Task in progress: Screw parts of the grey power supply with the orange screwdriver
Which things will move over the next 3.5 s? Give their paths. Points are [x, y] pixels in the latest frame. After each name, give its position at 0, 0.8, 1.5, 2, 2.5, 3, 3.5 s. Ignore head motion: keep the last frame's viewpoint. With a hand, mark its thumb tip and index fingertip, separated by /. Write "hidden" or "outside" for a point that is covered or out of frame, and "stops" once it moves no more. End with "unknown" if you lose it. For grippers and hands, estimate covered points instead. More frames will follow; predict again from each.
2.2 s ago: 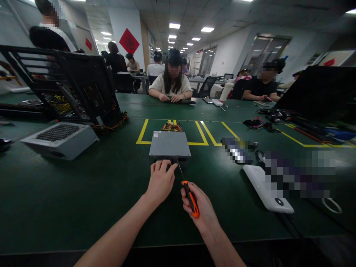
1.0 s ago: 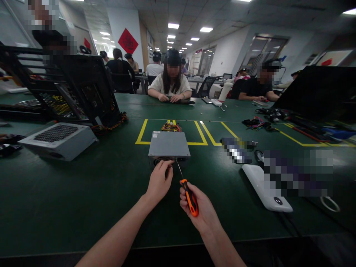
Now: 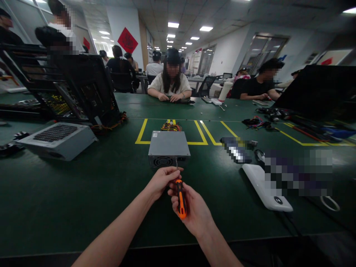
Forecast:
orange and black screwdriver: [180, 194] [183, 194] [193, 196] [194, 195] [196, 195] [200, 194] [208, 189]
left hand: [181, 172]/[183, 170] [173, 166]/[175, 162] [173, 165]/[176, 161] [174, 167]/[177, 163] [185, 168]/[189, 163] stops
right hand: [180, 182]/[173, 184] [182, 182]/[179, 184] [192, 185]/[186, 183] [194, 185]/[189, 182] [194, 186]/[194, 183] [196, 184]/[196, 182] [203, 176]/[201, 174]

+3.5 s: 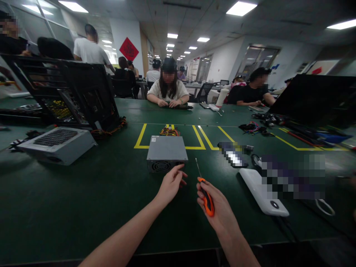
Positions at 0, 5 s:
orange and black screwdriver: [205, 193] [195, 210]
grey power supply with coloured wires: [167, 151] [155, 192]
left hand: [182, 172]/[185, 165] [132, 202]/[135, 202]
right hand: [199, 181]/[199, 179] [184, 211]/[188, 182]

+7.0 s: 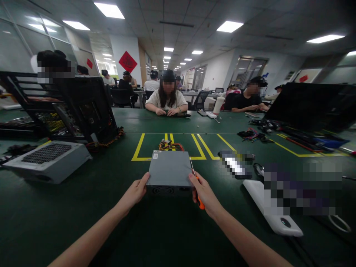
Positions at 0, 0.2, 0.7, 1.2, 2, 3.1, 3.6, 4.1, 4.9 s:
orange and black screwdriver: [198, 193] [199, 191] [195, 180] [188, 175] [200, 182] [195, 203] [188, 223] [193, 231] [159, 243]
grey power supply with coloured wires: [170, 171] [171, 171] [169, 162] [165, 158] stops
right hand: [190, 175]/[188, 169] [190, 172]/[188, 168] [187, 162]/[183, 162] [182, 158]/[180, 157] [191, 167]/[189, 167] [190, 200]/[187, 187] [183, 235]/[186, 208] [190, 239]/[193, 218] [157, 232]/[153, 233]

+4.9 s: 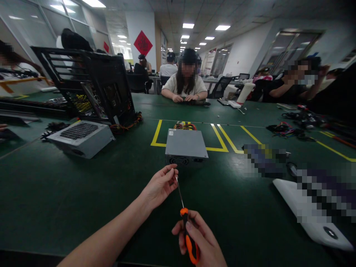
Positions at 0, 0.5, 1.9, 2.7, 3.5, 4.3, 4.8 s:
orange and black screwdriver: [187, 226] [187, 226] [190, 227] [201, 203] [200, 199] stops
left hand: [174, 170]/[175, 166] [176, 172]/[178, 167] [180, 174]/[182, 176] [185, 180]/[188, 178] [186, 181]/[189, 178] [185, 178]/[186, 175] [187, 157]/[192, 152]
right hand: [186, 217]/[179, 216] [186, 218]/[179, 218] [191, 218]/[183, 218] [202, 195]/[200, 193] [200, 193]/[197, 191] [203, 191]/[195, 189] [204, 194]/[198, 189]

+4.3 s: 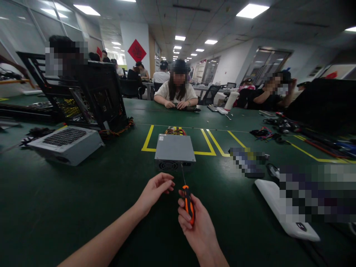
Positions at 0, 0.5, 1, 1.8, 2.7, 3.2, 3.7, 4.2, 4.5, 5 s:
left hand: [172, 182]/[174, 179] [175, 161]/[179, 156] [176, 166]/[179, 156] stops
right hand: [189, 195]/[182, 192] [190, 196]/[185, 192] [192, 207]/[186, 197] [193, 209]/[189, 208] [186, 215]/[184, 203] [185, 215]/[188, 204] [185, 216]/[187, 207] [185, 217]/[184, 201] [184, 216]/[183, 201] [185, 216]/[187, 204]

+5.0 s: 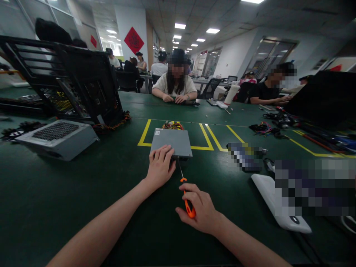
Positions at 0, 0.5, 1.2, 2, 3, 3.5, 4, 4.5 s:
right hand: [179, 210]/[181, 199] [178, 210]/[178, 201] [178, 210]/[181, 203] [185, 203]/[179, 201] [184, 204]/[179, 204] [190, 202]/[183, 201] [191, 200]/[186, 198] [185, 205]/[184, 203]

